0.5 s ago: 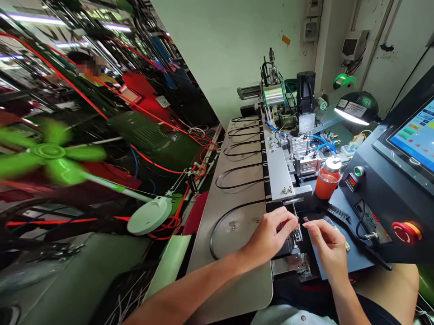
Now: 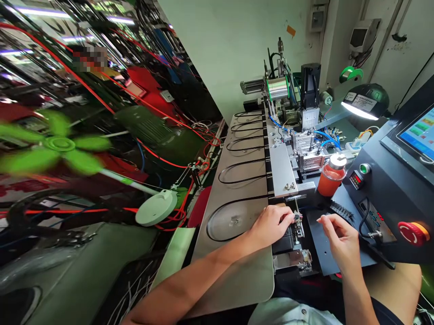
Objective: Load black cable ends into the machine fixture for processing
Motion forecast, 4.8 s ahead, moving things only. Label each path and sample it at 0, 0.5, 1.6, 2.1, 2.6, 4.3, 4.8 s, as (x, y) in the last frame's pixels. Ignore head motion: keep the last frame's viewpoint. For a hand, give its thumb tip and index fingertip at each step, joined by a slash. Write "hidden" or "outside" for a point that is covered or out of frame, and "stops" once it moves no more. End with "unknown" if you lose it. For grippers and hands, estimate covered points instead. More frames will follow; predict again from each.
black cable: (207, 229) (208, 229) (203, 225) (202, 227) (201, 228) (212, 197) (212, 197)
left hand: (292, 214)/(293, 225) (293, 213)/(295, 225) (287, 220)/(287, 220) stops
right hand: (322, 219)/(318, 225) (310, 214)/(309, 224) (309, 217)/(301, 216) (311, 223)/(302, 223) (313, 223)/(304, 220) unknown

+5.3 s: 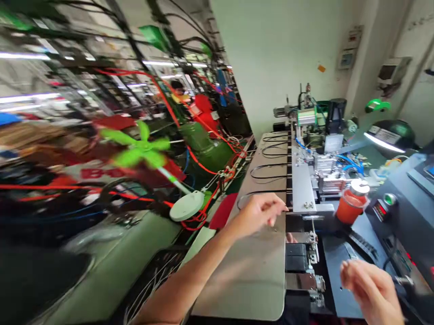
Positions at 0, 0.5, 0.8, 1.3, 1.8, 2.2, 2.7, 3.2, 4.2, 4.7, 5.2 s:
black cable: (200, 248) (227, 229) (220, 233) (211, 233) (213, 236) (213, 237) (221, 234) (222, 231) (230, 211) (224, 207) (215, 200)
left hand: (285, 205)/(284, 213) (318, 252)/(316, 258) (321, 245)/(319, 257) (307, 230)/(307, 243) (308, 232)/(308, 243) (309, 232)/(308, 244) (309, 241)/(314, 240) (303, 236)/(303, 238) (253, 213)/(254, 218) unknown
right hand: (353, 268)/(350, 293) (324, 255)/(329, 269) (326, 249)/(323, 258) (342, 243)/(342, 252) (337, 242)/(336, 251) (318, 231)/(321, 245) (319, 231)/(323, 246) (328, 244)/(319, 237) unknown

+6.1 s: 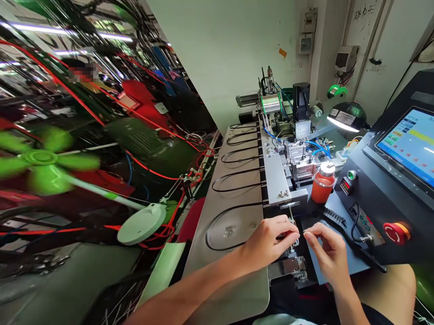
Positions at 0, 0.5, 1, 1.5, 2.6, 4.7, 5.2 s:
black cable: (206, 237) (206, 241) (202, 238) (202, 238) (199, 233) (207, 205) (207, 205)
black cable: hidden hidden hidden hidden hidden (110, 304) (168, 259)
left hand: (297, 235)/(298, 243) (292, 226)/(292, 237) (286, 224)/(287, 234) (286, 223)/(288, 233) (280, 225)/(277, 228) (174, 193)/(180, 193) (300, 238)/(301, 242)
right hand: (306, 236)/(305, 244) (311, 229)/(309, 240) (314, 225)/(313, 236) (296, 219)/(299, 231) (303, 227)/(295, 226) (319, 238)/(316, 236) (305, 238)/(302, 239)

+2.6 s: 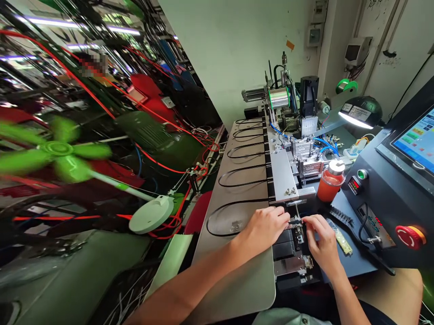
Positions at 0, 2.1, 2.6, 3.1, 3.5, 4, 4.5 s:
black cable: (207, 226) (214, 198) stops
black cable: hidden (123, 289) (178, 251) (188, 243) (180, 253) (185, 249) (185, 250)
left hand: (286, 222)/(283, 225) (183, 185)/(188, 186) (308, 236)/(308, 240) (303, 235)/(301, 245) (301, 225)/(299, 237) (293, 219)/(293, 230) (293, 219)/(294, 230)
right hand: (310, 225)/(301, 223) (327, 237)/(323, 235) (313, 237)/(309, 237) (309, 235)/(313, 247) (311, 229)/(311, 242) (320, 223)/(322, 238) (302, 215)/(307, 228)

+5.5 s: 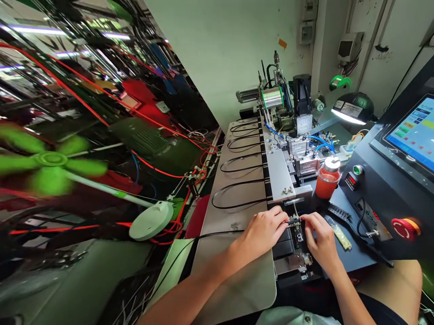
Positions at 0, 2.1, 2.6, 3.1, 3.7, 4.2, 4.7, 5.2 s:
black cable: (189, 242) hidden (208, 235) (216, 243) (210, 239) (209, 239) (203, 233) (202, 231)
right hand: (309, 223)/(300, 221) (324, 230)/(317, 230) (307, 230)/(306, 239) (309, 231)/(310, 244) (316, 221)/(317, 232) (303, 214)/(306, 227) stops

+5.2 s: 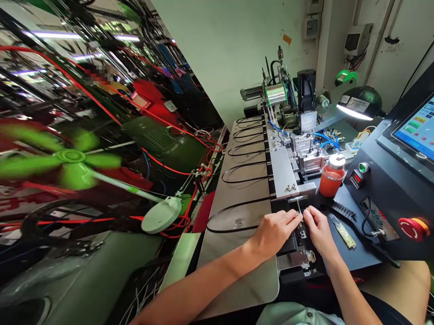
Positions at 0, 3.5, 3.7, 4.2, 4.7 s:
black cable: (206, 226) (216, 199) stops
black cable: hidden (124, 304) (191, 264) (203, 251) (189, 258)
left hand: (294, 221)/(301, 218) (216, 189)/(225, 192) (300, 218)/(303, 225) (308, 232)/(307, 239) (302, 219)/(303, 230)
right hand: (303, 211)/(309, 223) (333, 236)/(326, 230) (317, 233)/(311, 227) (314, 232)/(322, 247) (312, 224)/(310, 231)

